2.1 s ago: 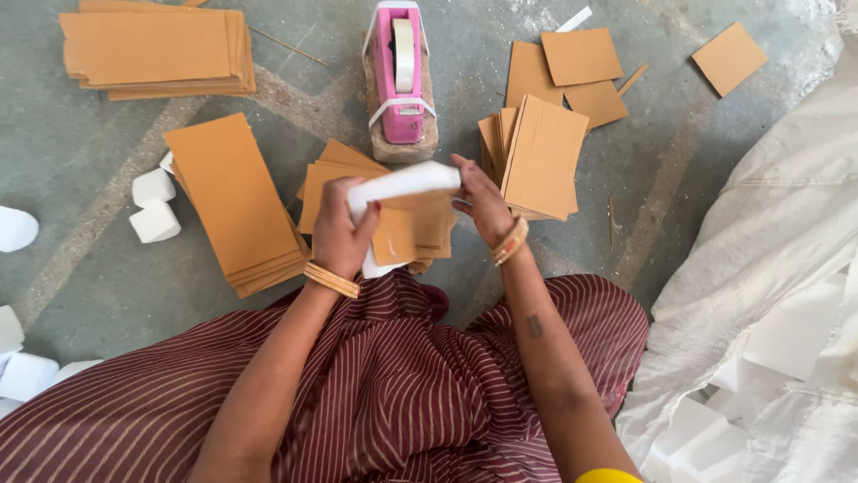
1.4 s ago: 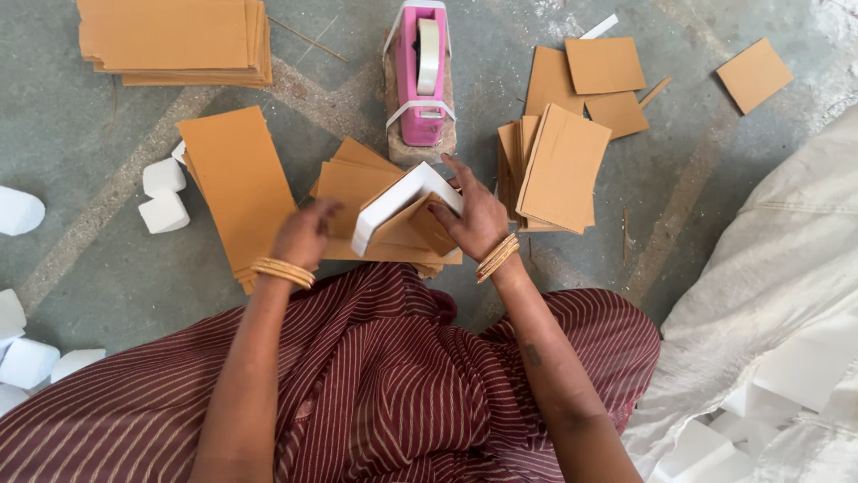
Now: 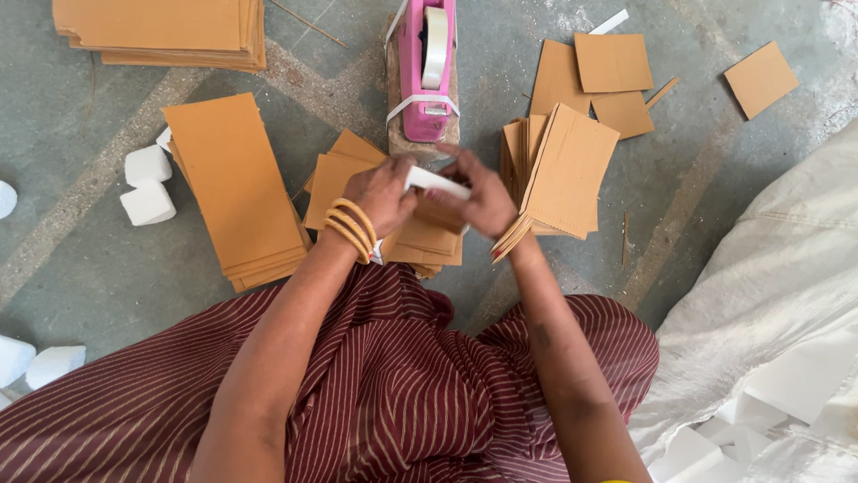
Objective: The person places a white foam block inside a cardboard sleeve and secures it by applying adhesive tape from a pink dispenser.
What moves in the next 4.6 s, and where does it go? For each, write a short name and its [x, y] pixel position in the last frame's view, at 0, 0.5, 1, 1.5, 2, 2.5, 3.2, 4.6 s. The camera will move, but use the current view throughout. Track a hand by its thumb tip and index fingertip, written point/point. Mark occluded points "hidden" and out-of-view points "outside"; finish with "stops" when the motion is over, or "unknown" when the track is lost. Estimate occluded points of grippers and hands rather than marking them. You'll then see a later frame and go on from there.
white foam piece with cardboard sleeve: [424, 204] [435, 187] [440, 186] [441, 186] [443, 185] [441, 181] [439, 227] [437, 218]
left hand: [410, 190]/[406, 158] [417, 179]/[407, 151] [423, 174]/[410, 152] [422, 176]/[414, 147] [422, 179]/[414, 148] [425, 178]/[416, 150] [420, 219]/[417, 187] [402, 203]/[398, 195]
right hand: [437, 189]/[442, 146] [451, 100]/[445, 105] [436, 192]/[432, 191] [435, 188]/[439, 203] [488, 152]/[494, 141] [440, 127]/[455, 86] [439, 189]/[458, 149] [453, 217]/[493, 172]

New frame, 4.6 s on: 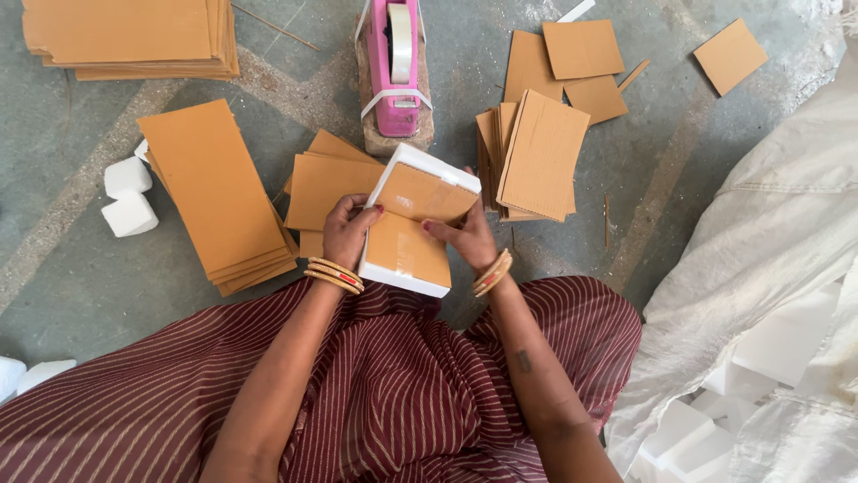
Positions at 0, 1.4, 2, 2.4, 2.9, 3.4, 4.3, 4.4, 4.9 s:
long brown cardboard sheet: [342, 192] [342, 192] [342, 192] [375, 199] [377, 207] [363, 201] [358, 201] [339, 200] [339, 200]
left hand: [379, 208]/[376, 200] [364, 229]/[355, 201] [357, 233]/[330, 177] [339, 214]/[315, 175] [328, 213]/[306, 175] [307, 189]/[300, 185] [335, 183]/[313, 160] [405, 187]/[388, 163] [517, 168]/[465, 149]
right hand: [431, 219]/[468, 172] outside [609, 403]/[631, 387] [609, 432]/[629, 418] [629, 427]/[625, 406] [613, 422]/[616, 405] [683, 296]/[681, 288] [665, 244]/[671, 229] [547, 148]/[570, 125]

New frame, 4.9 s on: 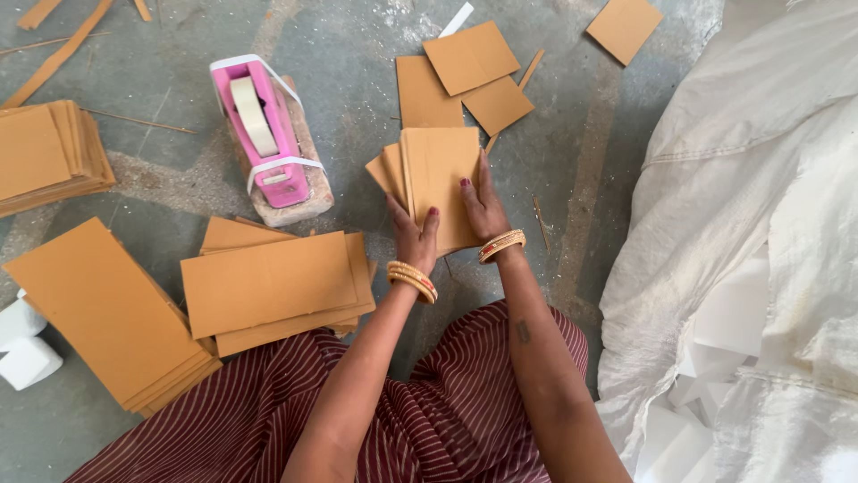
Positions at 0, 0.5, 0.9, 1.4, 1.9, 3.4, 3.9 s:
stack of small cardboard pieces: [440, 188] [433, 192] [432, 194] [435, 192] [429, 196] [386, 170] [386, 170]
left hand: [436, 209]/[385, 197] [430, 222]/[379, 213] [431, 220]/[385, 210] [420, 203]/[386, 193] [418, 204]/[391, 195] [280, 359]/[283, 325] [265, 446]/[286, 411]
right hand: [462, 182]/[482, 151] [454, 186]/[472, 150] [444, 186]/[469, 153] [459, 175]/[464, 164] [456, 174]/[458, 175] [474, 260]/[469, 246] [336, 409]/[356, 357]

